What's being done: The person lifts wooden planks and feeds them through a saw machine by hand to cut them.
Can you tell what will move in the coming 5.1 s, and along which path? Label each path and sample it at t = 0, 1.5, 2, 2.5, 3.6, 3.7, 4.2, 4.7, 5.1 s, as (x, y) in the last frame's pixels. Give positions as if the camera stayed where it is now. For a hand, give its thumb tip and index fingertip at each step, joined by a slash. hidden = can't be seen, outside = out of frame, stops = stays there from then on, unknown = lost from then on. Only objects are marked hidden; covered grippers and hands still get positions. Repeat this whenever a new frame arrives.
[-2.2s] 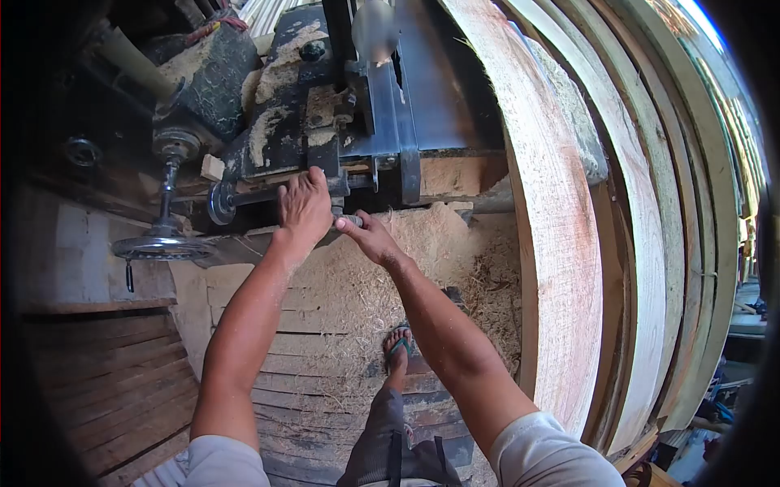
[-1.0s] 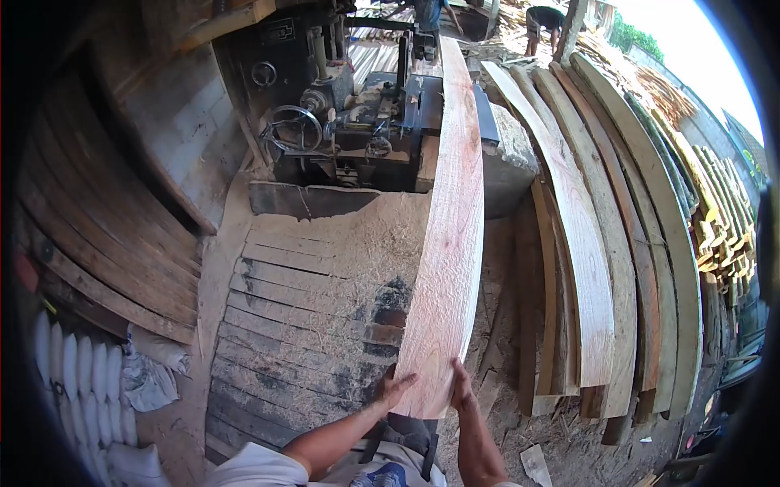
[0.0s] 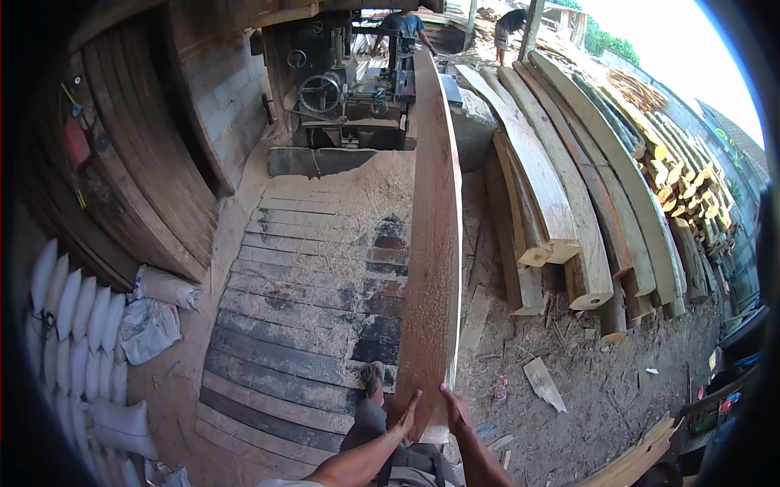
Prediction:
long pale pinkish wooden plank: (435, 219) outside outside (356, 477) (368, 317) (369, 291) (379, 222) (386, 175) (390, 143)
right hand: (443, 387)/(441, 395) outside outside outside (386, 442)/(369, 434) (386, 419)/(368, 412) (393, 328)/(377, 329) (396, 250)/(382, 258) (400, 205)/(388, 216)

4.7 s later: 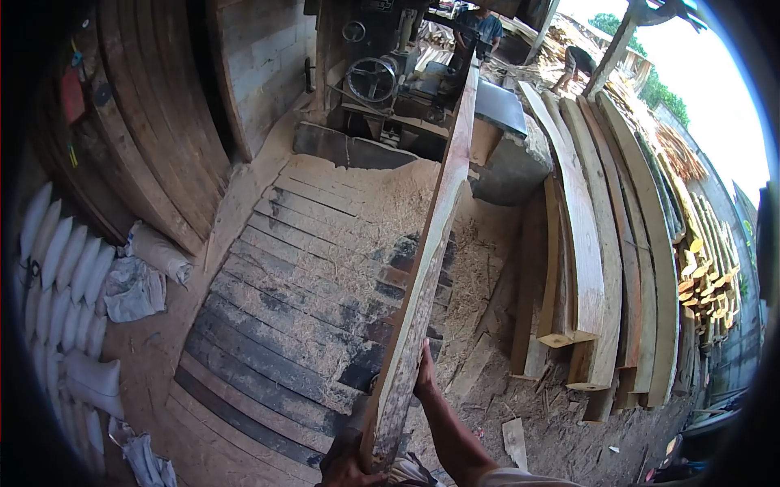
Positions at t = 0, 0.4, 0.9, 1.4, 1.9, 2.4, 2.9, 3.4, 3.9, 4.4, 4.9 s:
long pale pinkish wooden plank: (436, 231) (459, 150) (472, 115) (470, 87) (473, 63) (474, 57) (476, 47) (476, 46) (473, 64) (481, 61) (481, 61)
left hand: (383, 472)/(362, 435) (414, 392)/(392, 353) (438, 313)/(415, 288) (455, 222)/(432, 204) (468, 158)/(447, 148) (471, 132)/(450, 133) (473, 107)/(458, 105) (473, 96)/(463, 96) (469, 88)/(458, 89) (449, 99)/(438, 99) (450, 159)/(437, 164)
right hand: (428, 341)/(408, 337) (444, 275)/(424, 277) (457, 221)/(440, 228) (462, 174)/(448, 180) (469, 136)/(457, 142) (472, 118)/(461, 124) (476, 101)/(468, 106) (480, 104)/(471, 108) (492, 100)/(488, 106) (501, 148)/(495, 149) (540, 174)/(535, 176)

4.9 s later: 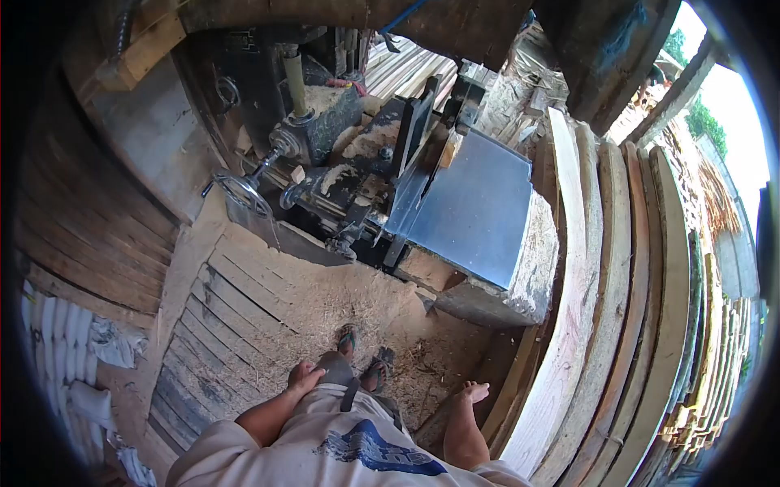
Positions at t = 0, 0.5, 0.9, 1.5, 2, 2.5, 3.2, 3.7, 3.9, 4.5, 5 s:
long pale pinkish wooden plank: (448, 146) (448, 146) (448, 146) (448, 146) (475, 235) (396, 426) outside outside hidden hidden hidden
left hand: (324, 373)/(311, 367) (305, 383)/(296, 374) (268, 430)/(261, 426) (338, 390)/(326, 367) (449, 366)/(427, 340) outside outside outside unknown
right hand: (490, 383)/(480, 381) (434, 448)/(426, 447) (405, 460)/(397, 458) outside outside outside outside outside unknown

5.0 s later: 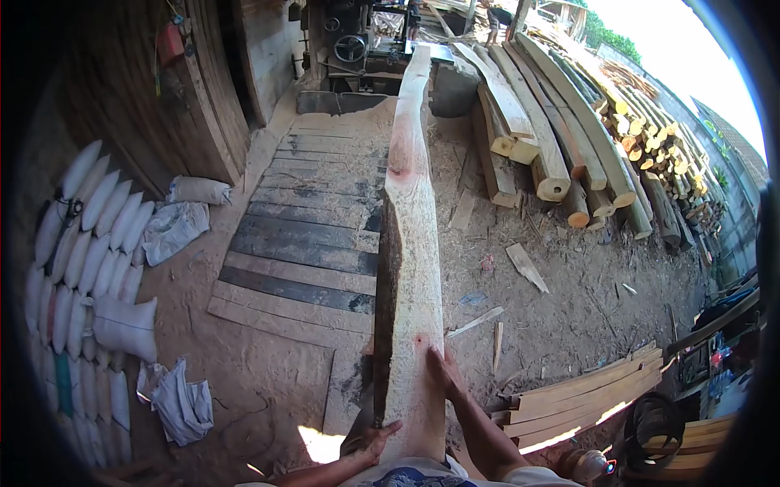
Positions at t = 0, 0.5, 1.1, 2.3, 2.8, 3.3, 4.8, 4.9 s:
long pale pinkish wooden plank: (412, 229) (416, 196) (420, 160) (420, 96) (418, 80) (418, 64) (420, 50) (419, 50)
left hand: (403, 426)/(389, 416) (409, 384)/(398, 385) (417, 329)/(412, 338) (425, 173)/(420, 184) (421, 135)/(419, 143) (418, 96)/(415, 103) (411, 53)/(407, 59) (408, 55)/(404, 62)
right hand: (432, 347)/(435, 336) (439, 309)/(436, 305) (443, 258)/(440, 259) (440, 141)/(437, 148) (435, 111)/(433, 119) (429, 84)/(428, 90) (426, 56)/(426, 59) (425, 52)/(425, 55)

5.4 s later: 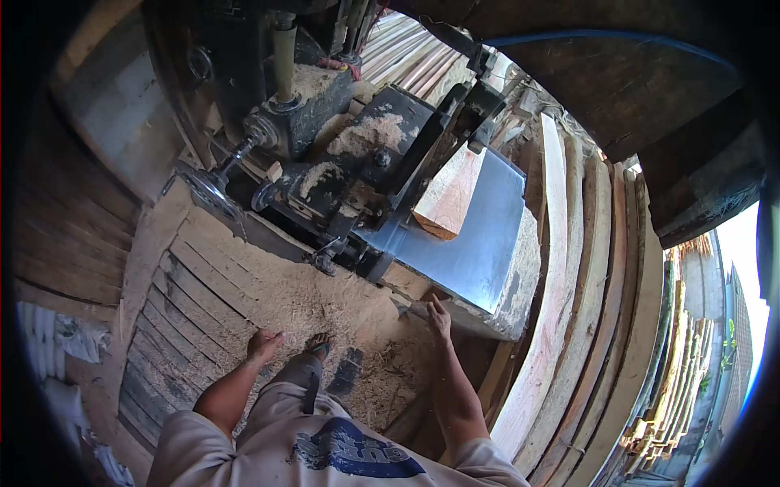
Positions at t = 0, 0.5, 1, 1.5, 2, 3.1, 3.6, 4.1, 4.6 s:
long pale pinkish wooden plank: (453, 183) (453, 183) (453, 183) (441, 302) (437, 347) (438, 333) (438, 334) (440, 327) (383, 459)
dark metal saw fence with locking knob: (350, 211) (350, 211) (350, 211) (350, 211) (350, 211) (347, 216) (352, 216) (359, 213) (320, 300)
left hand: (286, 335)/(273, 338) (300, 324)/(284, 325) (346, 315)/(333, 322) (360, 444)/(359, 438) (318, 327)/(316, 319) (315, 249)/(315, 252) (317, 249)/(322, 254) (351, 253)/(342, 238) (269, 436)/(262, 431)
right hand: (428, 302)/(433, 293) (381, 428)/(384, 425) (356, 459)/(359, 456) (424, 477)/(435, 471) outside (404, 485)/outside (403, 484)/outside (403, 485)/outside outside

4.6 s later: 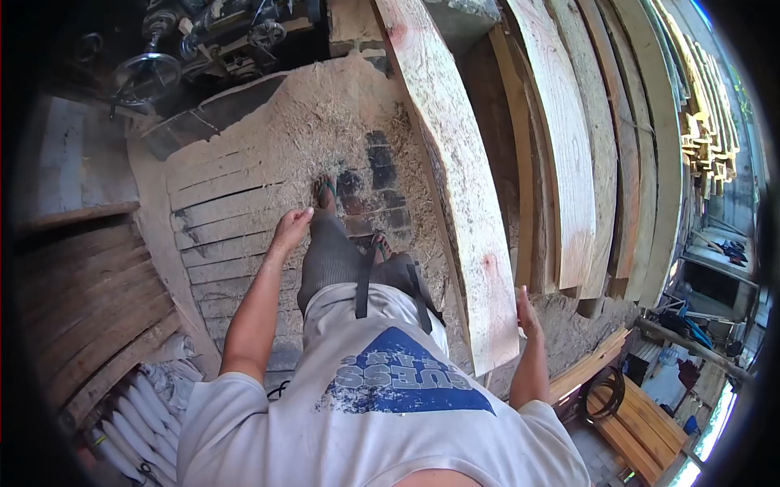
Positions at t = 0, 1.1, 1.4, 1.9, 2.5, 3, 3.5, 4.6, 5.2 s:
long pale pinkish wooden plank: (453, 164) (436, 413) (446, 470) outside outside outside outside (392, 446) (340, 258)
left hand: (313, 209)/(308, 219) (431, 443)/(431, 431) (443, 469)/(447, 460) outside outside outside outside (421, 476)/(415, 464) (396, 413)/(392, 397)
right hand: (522, 288)/(507, 294) (446, 439)/(445, 426) (457, 480)/(458, 468) outside outside outside outside (430, 449)/(426, 436) (408, 344)/(402, 326)

